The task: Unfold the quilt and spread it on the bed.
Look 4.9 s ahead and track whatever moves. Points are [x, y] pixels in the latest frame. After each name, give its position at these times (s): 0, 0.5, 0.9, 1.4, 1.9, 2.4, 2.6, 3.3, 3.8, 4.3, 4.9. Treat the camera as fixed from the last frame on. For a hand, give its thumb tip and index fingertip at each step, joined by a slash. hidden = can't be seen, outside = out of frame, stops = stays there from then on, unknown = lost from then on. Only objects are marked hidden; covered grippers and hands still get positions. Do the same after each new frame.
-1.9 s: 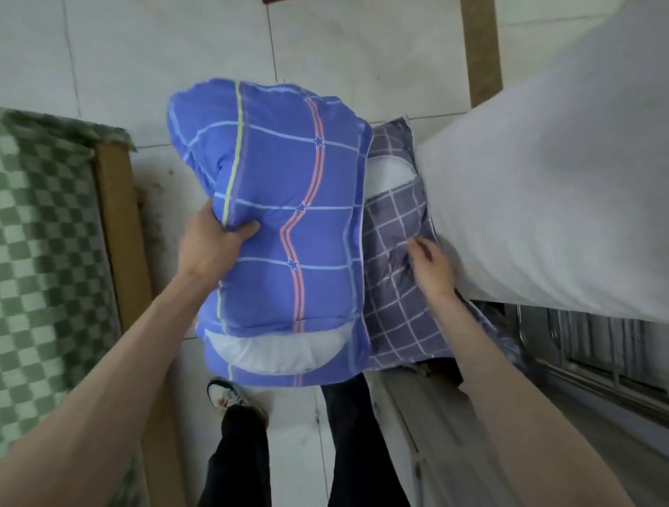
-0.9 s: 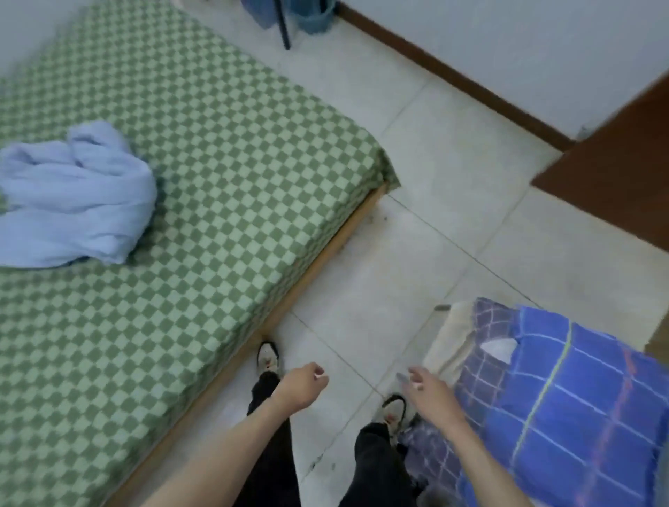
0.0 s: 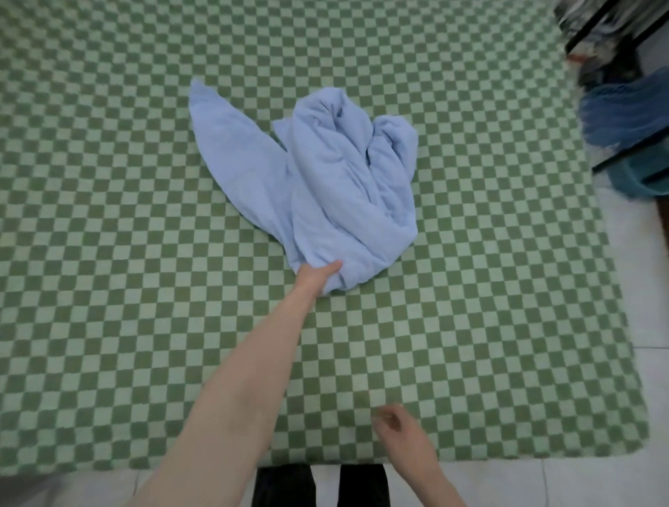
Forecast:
light blue quilt: [326, 188] outside [474, 243] [415, 370] [387, 381] [372, 400] [388, 454] [386, 500] hidden outside [122, 464]
left hand: [341, 263]/[320, 261] [486, 72]/[517, 66] [378, 405]/[406, 373] [331, 370]/[335, 381] [396, 385]/[393, 335] outside outside [246, 454]/[238, 450] outside outside outside
right hand: [373, 418]/[375, 411] [616, 238]/[581, 230] [494, 258]/[488, 264] [483, 479]/[459, 462] outside/[448, 506] [435, 379]/[426, 361] [465, 453]/[450, 411] outside [382, 417]/[387, 361] [259, 288]/[249, 295] [389, 220]/[368, 205]

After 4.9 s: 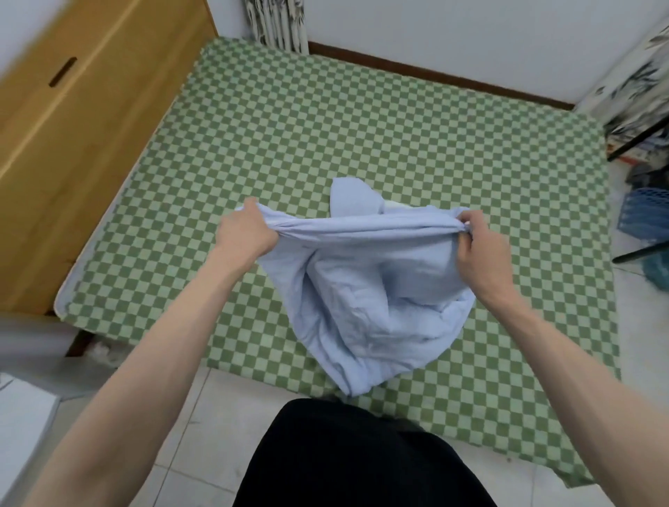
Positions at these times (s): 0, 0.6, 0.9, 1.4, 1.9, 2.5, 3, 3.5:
light blue quilt: [368, 280] [381, 284] [383, 299] [416, 314] [400, 299] [279, 203] [312, 163] [332, 138]
left hand: [257, 231]/[249, 199] [285, 356]/[266, 362] [282, 372]/[258, 364] [297, 319]/[294, 329] [138, 253]/[140, 258] outside unknown
right hand: [464, 229]/[457, 223] [406, 370]/[397, 362] [433, 374]/[419, 370] [511, 389]/[499, 384] [562, 315]/[558, 315] [437, 175]/[451, 187] unknown

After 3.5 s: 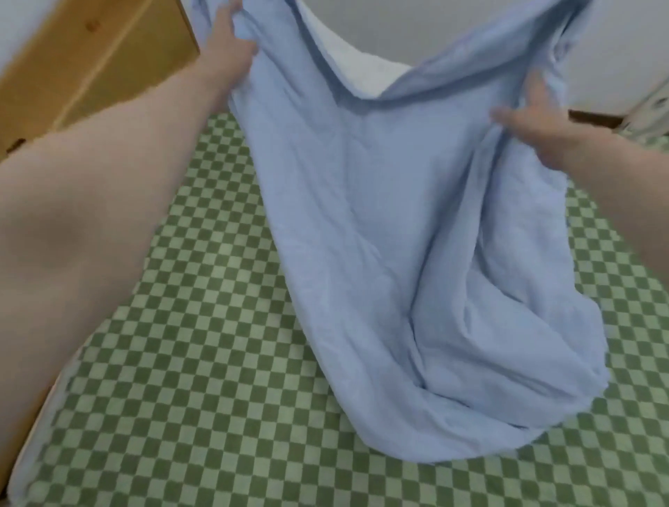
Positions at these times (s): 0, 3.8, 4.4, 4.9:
light blue quilt: [418, 240] [472, 358] [427, 311] [431, 333]
left hand: [254, 64]/[245, 30] [351, 352]/[333, 343] [399, 362]/[364, 341] [336, 492]/[331, 475]
right hand: [484, 114]/[517, 74] outside [525, 402]/[548, 401] [532, 418]/[524, 408]

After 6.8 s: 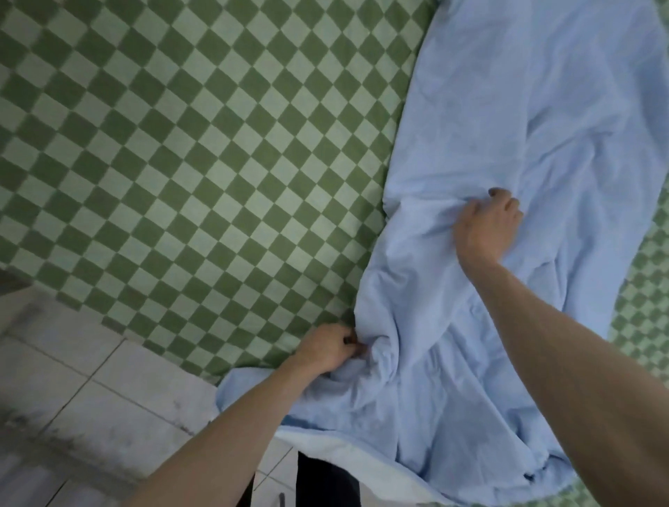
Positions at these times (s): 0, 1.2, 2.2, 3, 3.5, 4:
light blue quilt: [491, 261] [394, 281] [362, 316] [312, 270] [281, 263] [264, 259]
left hand: [368, 342]/[351, 348] [135, 253]/[122, 260] [102, 272]/[136, 267] [133, 293]/[127, 286] [95, 328]/[99, 313] [81, 311]/[103, 313]
right hand: [478, 203]/[495, 197] [321, 174]/[323, 149] [301, 197]/[297, 158] [262, 106]/[273, 116] [194, 121]/[206, 96] [191, 99]/[231, 77]

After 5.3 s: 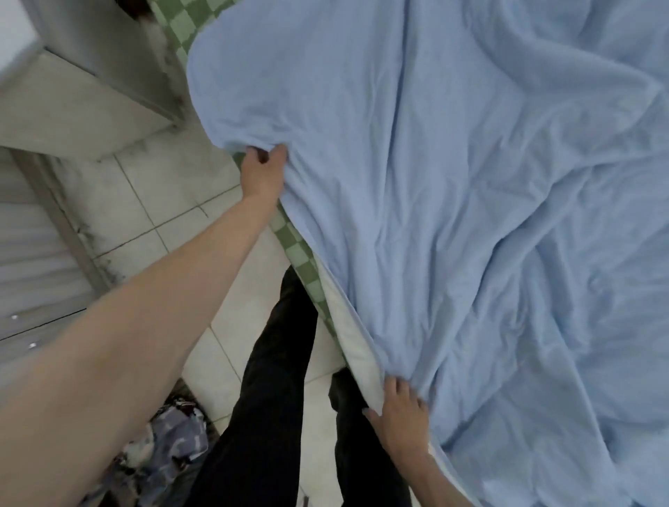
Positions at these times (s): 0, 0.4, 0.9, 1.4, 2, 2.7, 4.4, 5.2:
light blue quilt: [481, 220] [478, 265] [473, 266] [483, 248] [546, 313] [619, 439] outside outside
left hand: [284, 146]/[274, 142] [302, 231]/[284, 205] [288, 179]/[272, 163] [271, 172]/[261, 135] [430, 430]/[434, 401] outside outside outside
right hand: [366, 417]/[386, 391] [408, 495]/[404, 458] [450, 358]/[466, 356] [576, 375]/[575, 368] outside outside outside outside

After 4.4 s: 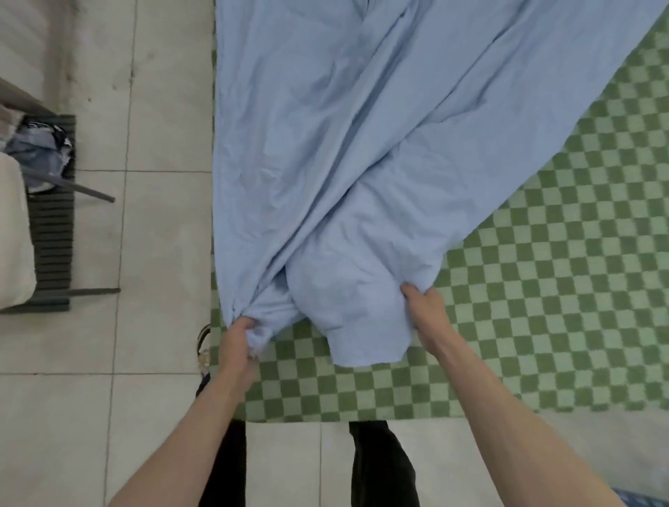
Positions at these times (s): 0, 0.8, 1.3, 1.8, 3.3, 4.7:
light blue quilt: [382, 131] [435, 242] [440, 255] [418, 282] [412, 345] [401, 304]
left hand: [251, 320]/[258, 317] [322, 375]/[304, 359] [280, 447]/[267, 458] outside/[284, 484] [268, 504]/[273, 499] [218, 395]/[213, 396]
right hand: [403, 283]/[398, 282] [494, 369]/[492, 391] [559, 458]/[567, 453] [448, 430]/[446, 435] [493, 473]/[462, 448] [450, 490]/[453, 486]

